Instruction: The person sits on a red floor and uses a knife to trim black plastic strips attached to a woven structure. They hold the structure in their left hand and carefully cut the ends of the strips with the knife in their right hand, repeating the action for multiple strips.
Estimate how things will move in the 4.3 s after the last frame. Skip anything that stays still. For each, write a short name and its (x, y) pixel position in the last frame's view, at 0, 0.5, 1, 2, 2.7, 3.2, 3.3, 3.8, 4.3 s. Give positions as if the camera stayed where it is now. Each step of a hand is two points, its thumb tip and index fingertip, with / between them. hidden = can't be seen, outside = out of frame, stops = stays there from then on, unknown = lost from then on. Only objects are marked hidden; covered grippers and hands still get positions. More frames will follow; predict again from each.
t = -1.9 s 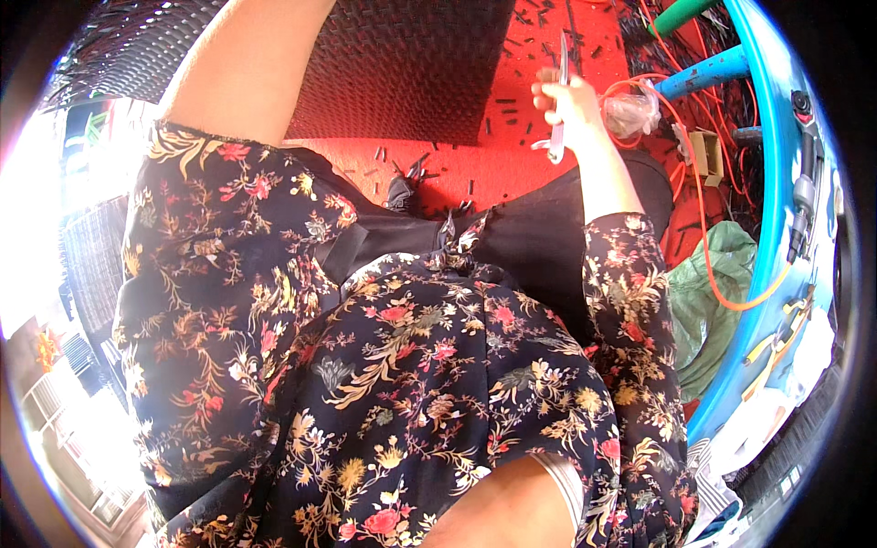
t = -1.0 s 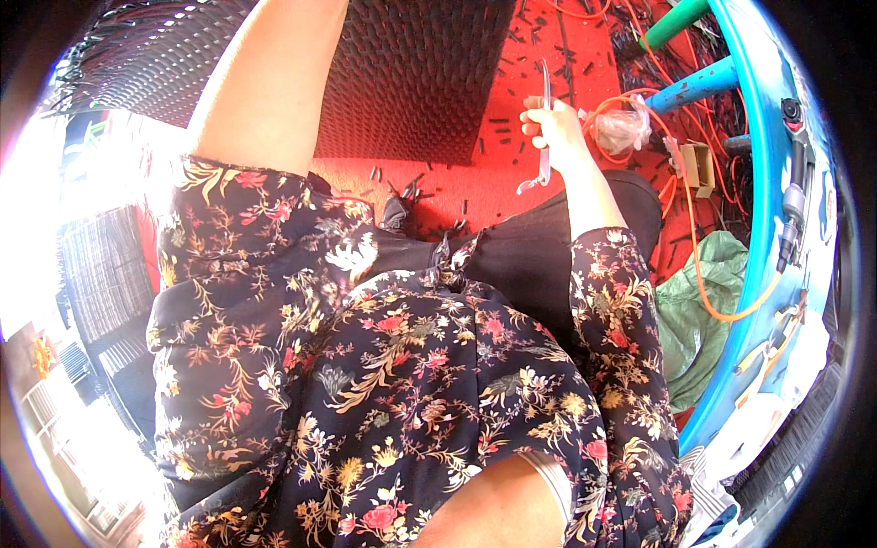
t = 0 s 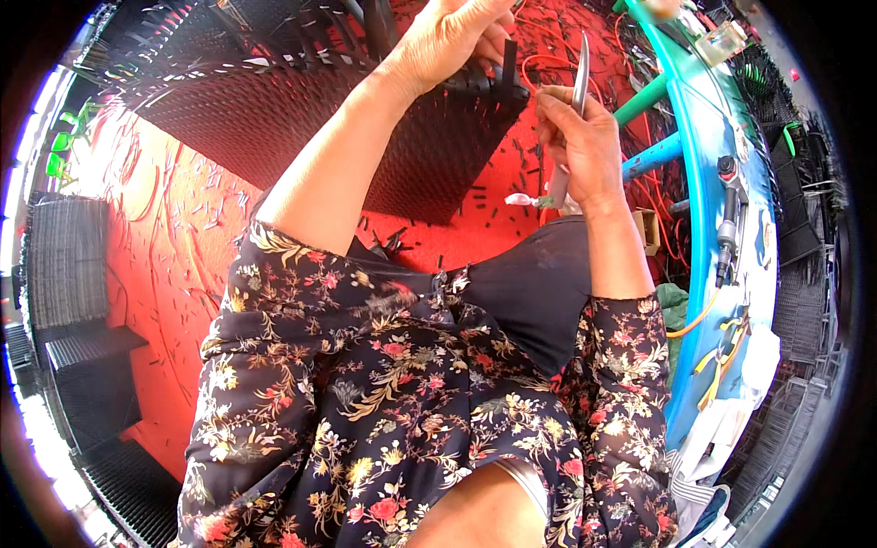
metal knife with ribbon on handle: (571, 123) (561, 109) (562, 157) (595, 151) (569, 153) (570, 158) (575, 162) (580, 170) (559, 199)
black woven plastic rattan panel: (322, 130) (328, 134) (340, 150) (361, 154) (363, 153) (366, 154) (369, 151) (362, 173) (354, 181)
left hand: outside/(505, 24) (498, 101)/(500, 89) (490, 121)/(504, 106) (505, 117)/(503, 107) (492, 111)/(488, 111) (487, 117)/(484, 118) (491, 118)/(488, 119) (489, 139)/(486, 139) (485, 158)/(485, 158)
right hand: (542, 97)/(537, 97) (530, 82)/(524, 77) (547, 136)/(530, 135) (600, 144)/(596, 143) (566, 158)/(552, 132) (570, 164)/(563, 153) (574, 169)/(566, 157) (585, 175)/(574, 164) (564, 207)/(557, 186)

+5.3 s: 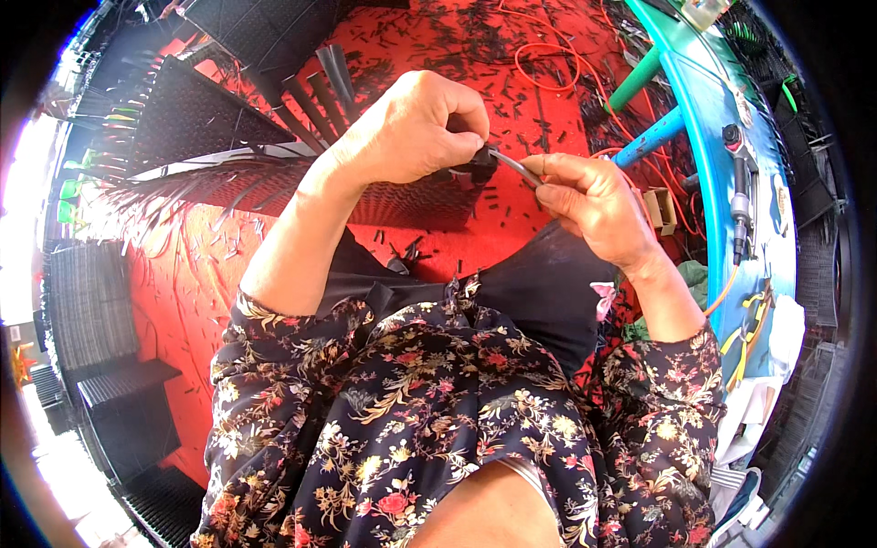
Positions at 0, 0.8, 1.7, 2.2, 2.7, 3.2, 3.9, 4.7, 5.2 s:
metal knife with ribbon on handle: (540, 185) (523, 184) (617, 138) (527, 127) (552, 124) (534, 150) (533, 155) (615, 441) (616, 454)
black woven plastic rattan panel: (336, 189) (332, 179) (335, 187) (344, 186) (344, 187) (344, 195) (352, 184) (356, 166) (360, 168)
left hand: (472, 139)/(471, 141) (465, 124)/(470, 123) (459, 124)/(466, 126) (462, 116)/(476, 116) (484, 138)/(487, 130) (475, 167)/(481, 152) (460, 158)/(485, 134) (442, 96)/(455, 71) (456, 99)/(470, 74)
right hand: (538, 197)/(519, 180) (516, 185)/(505, 167) (627, 116)/(620, 104) (483, 132)/(500, 130) (503, 130)/(511, 126) (486, 141)/(500, 143) (511, 109)/(506, 123) unknown

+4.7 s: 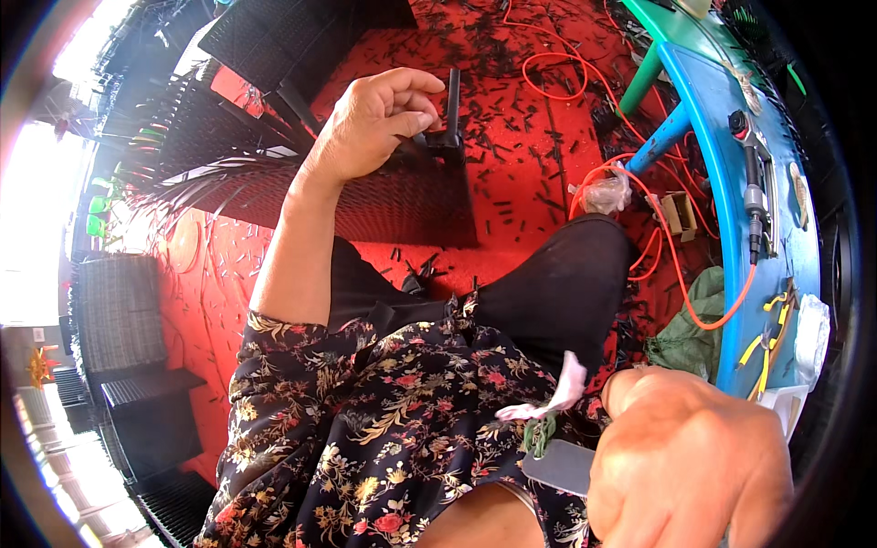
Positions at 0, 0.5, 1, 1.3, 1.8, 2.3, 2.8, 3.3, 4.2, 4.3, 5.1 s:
metal knife with ribbon on handle: (589, 475) (592, 488) (583, 493) (590, 487) (575, 297) (518, 144) (512, 145) (518, 137) (531, 125) (530, 123) (522, 118)
left hand: (428, 118)/(440, 91) (441, 120)/(454, 91) (446, 119)/(460, 92) unknown

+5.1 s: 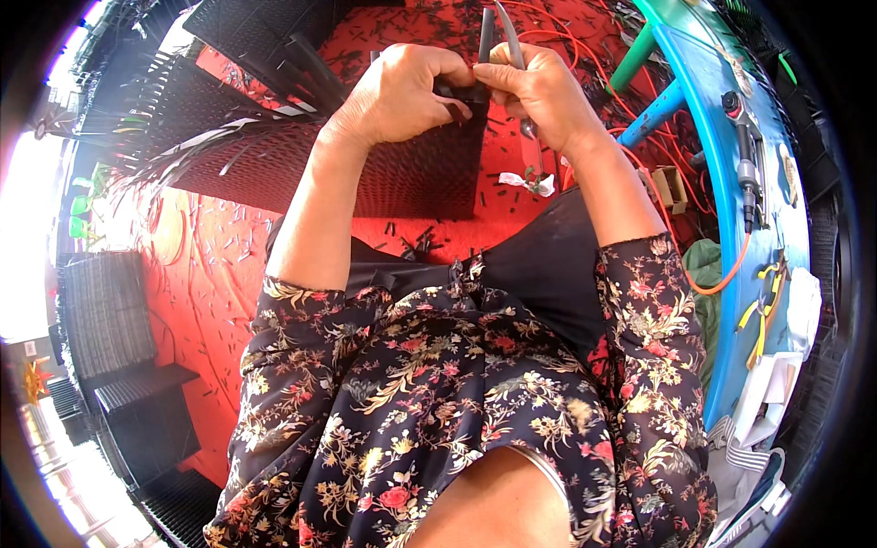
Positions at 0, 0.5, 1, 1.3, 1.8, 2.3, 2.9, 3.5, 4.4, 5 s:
metal knife with ribbon on handle: (522, 79) (524, 86) (520, 86) (519, 89) (531, 132) (538, 160) (552, 269) (529, 281) (528, 276) (584, 219)
black woven plastic rattan panel: (354, 162) (350, 167) (350, 168) (347, 167) (304, 196) (297, 228) (299, 256) (306, 281) (310, 279) (292, 217)
left hand: (459, 112)/(459, 88) (461, 122)/(461, 98) (459, 123)/(461, 95) (461, 122)/(459, 95) (448, 164)/(440, 139) (433, 206)/(428, 198) (443, 245)/(423, 242) (430, 311)/(391, 324) (436, 308)/(404, 318) (454, 199)/(440, 176)
right hand: (476, 69)/(490, 84) (474, 77)/(491, 90) (473, 71)/(484, 89) (475, 73)/(483, 93) (487, 115)/(497, 136) (499, 149)/(509, 168) (547, 242)/(537, 260) (526, 295)/(508, 300) (528, 274)/(502, 281) (585, 224)/(565, 205)

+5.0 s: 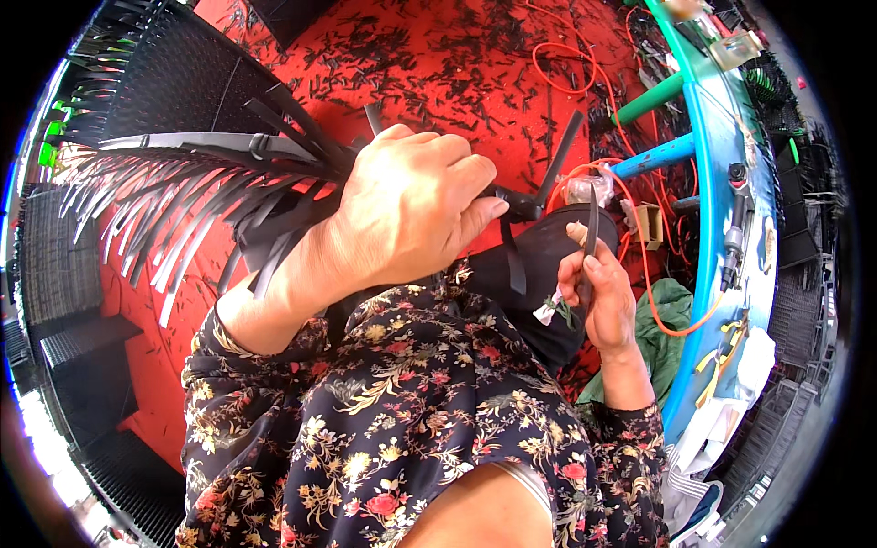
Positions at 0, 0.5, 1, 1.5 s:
metal knife with ribbon on handle: (589, 249) (594, 233) (582, 219) (588, 218)
black woven plastic rattan panel: (302, 185) (300, 175) (315, 174) (314, 171)
left hand: (488, 207)/(479, 179) (485, 187)/(476, 172) (492, 182)/(488, 171) (497, 179)/(490, 170)
right hand: (592, 255)/(572, 230) (605, 254)/(593, 212) (613, 239)/(583, 207) (611, 236)/(586, 204)

